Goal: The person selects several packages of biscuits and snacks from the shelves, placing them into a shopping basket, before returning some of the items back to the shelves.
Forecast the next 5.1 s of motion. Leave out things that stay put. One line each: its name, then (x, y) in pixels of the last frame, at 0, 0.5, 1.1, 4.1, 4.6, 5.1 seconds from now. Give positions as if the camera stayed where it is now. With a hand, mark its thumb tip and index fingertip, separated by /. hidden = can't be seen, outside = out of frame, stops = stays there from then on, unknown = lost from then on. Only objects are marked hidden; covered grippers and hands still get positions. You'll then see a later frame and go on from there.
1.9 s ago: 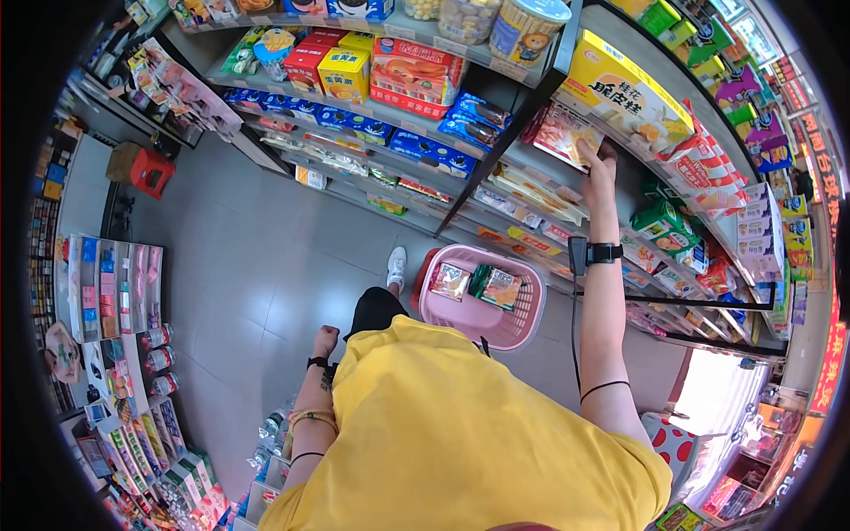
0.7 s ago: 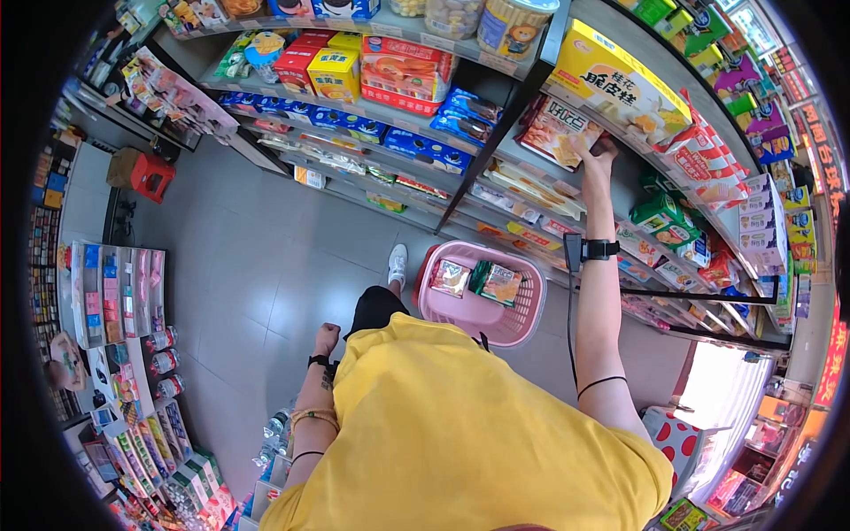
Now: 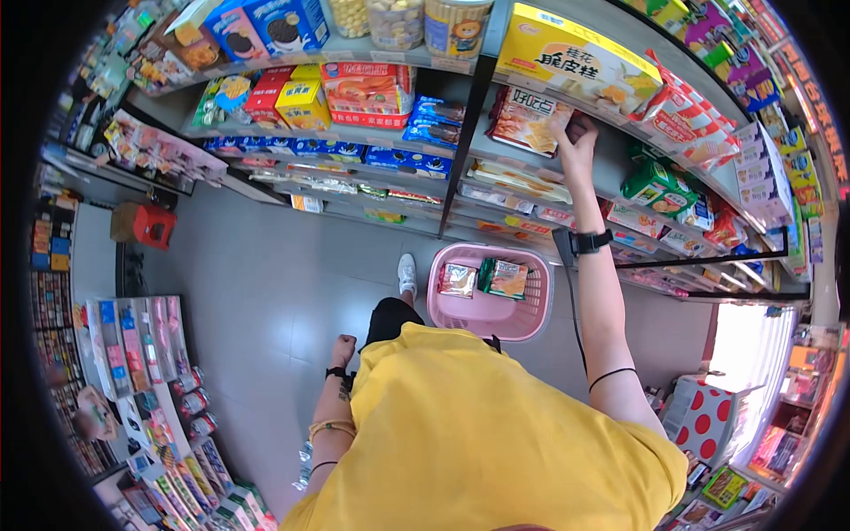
left hand: (353, 338)/(352, 340) (358, 322)/(355, 324) (373, 281)/(368, 273) unknown
right hand: (554, 127)/(581, 119) (620, 399)/(644, 366) (612, 444)/(620, 416) unknown

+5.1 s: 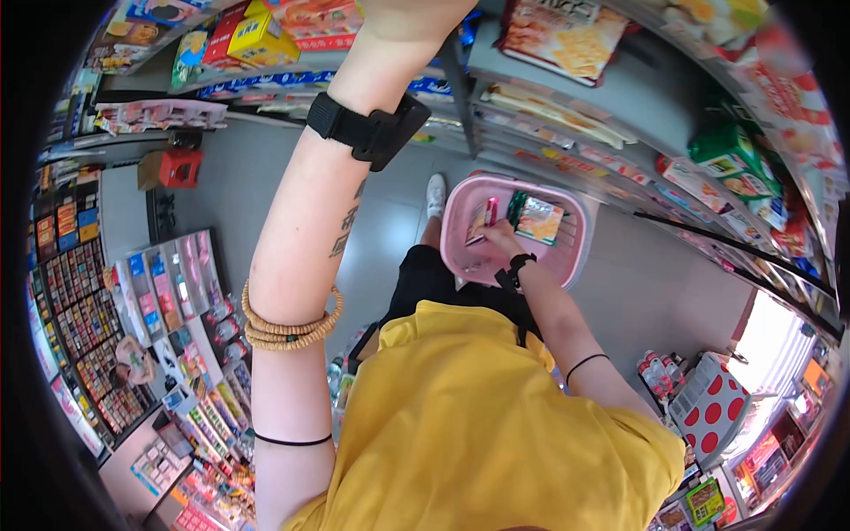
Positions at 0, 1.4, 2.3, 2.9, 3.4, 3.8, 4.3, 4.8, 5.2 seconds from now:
pink-red biscuit pack: (482, 220) (567, 49) (564, 44) (560, 50) stops
left hand: outside outside outside outside outside outside (379, 311)/(371, 307) (365, 302)/(361, 297) (348, 317)/(344, 315)
right hand: (479, 232)/(491, 232) (576, 75)/(618, 54) (560, 74)/(628, 46) (553, 78)/(623, 53) (604, 135)/(616, 112) unknown

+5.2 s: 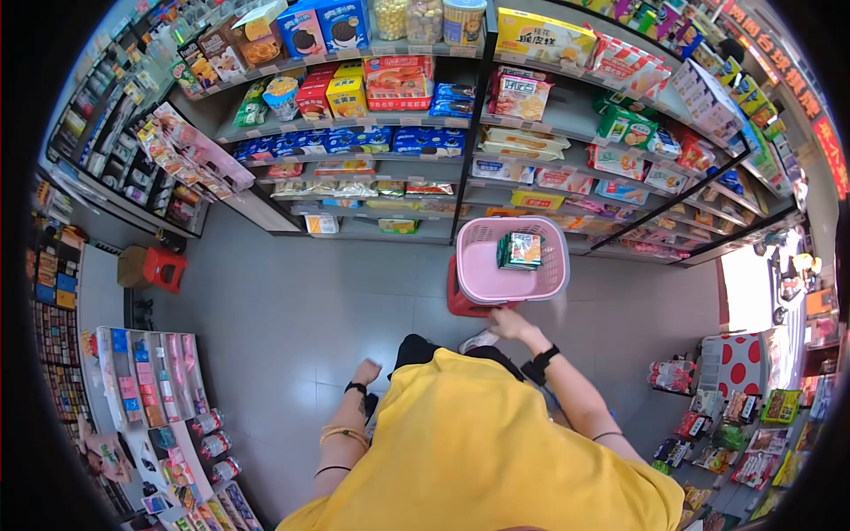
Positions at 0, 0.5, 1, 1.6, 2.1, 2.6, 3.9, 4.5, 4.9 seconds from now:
left hand: (382, 365)/(375, 368) (376, 348)/(367, 343) (363, 364)/(357, 362) (370, 361)/(370, 362) (373, 355)/(371, 358) (369, 370)/(364, 367) (376, 360)/(374, 357) (383, 332)/(381, 337) (381, 344)/(380, 347)
right hand: (489, 328)/(490, 320) (517, 398)/(517, 399) (521, 377)/(520, 377) (522, 365)/(523, 362) (522, 344)/(523, 340) (521, 356)/(523, 352) (525, 377)/(525, 376) (530, 366)/(530, 366) (527, 366)/(526, 366)

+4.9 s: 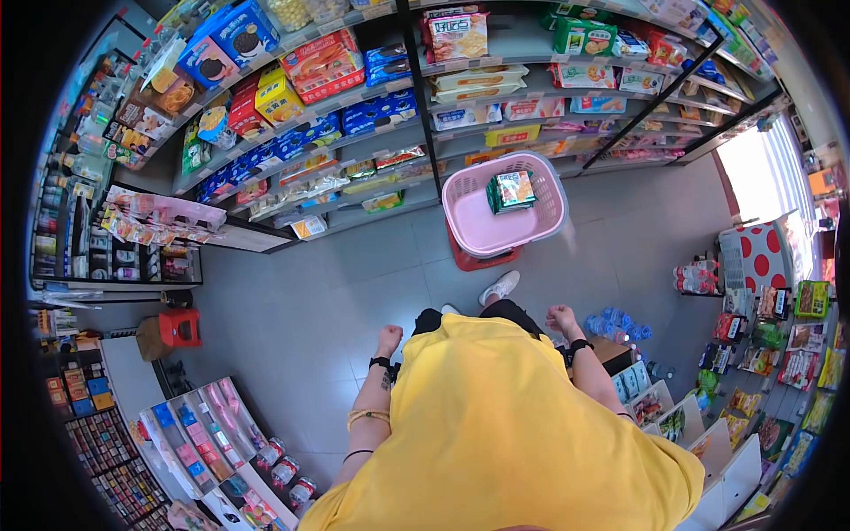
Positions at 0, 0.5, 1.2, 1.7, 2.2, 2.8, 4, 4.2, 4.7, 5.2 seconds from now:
left hand: (399, 329)/(399, 331) (394, 336)/(397, 350) (405, 330)/(398, 338) (402, 358)/(400, 352) (403, 348)/(401, 342) (404, 353)/(403, 346) (400, 354)/(401, 346) (401, 355)/(402, 346) (409, 355)/(404, 345) (409, 353)/(404, 345)

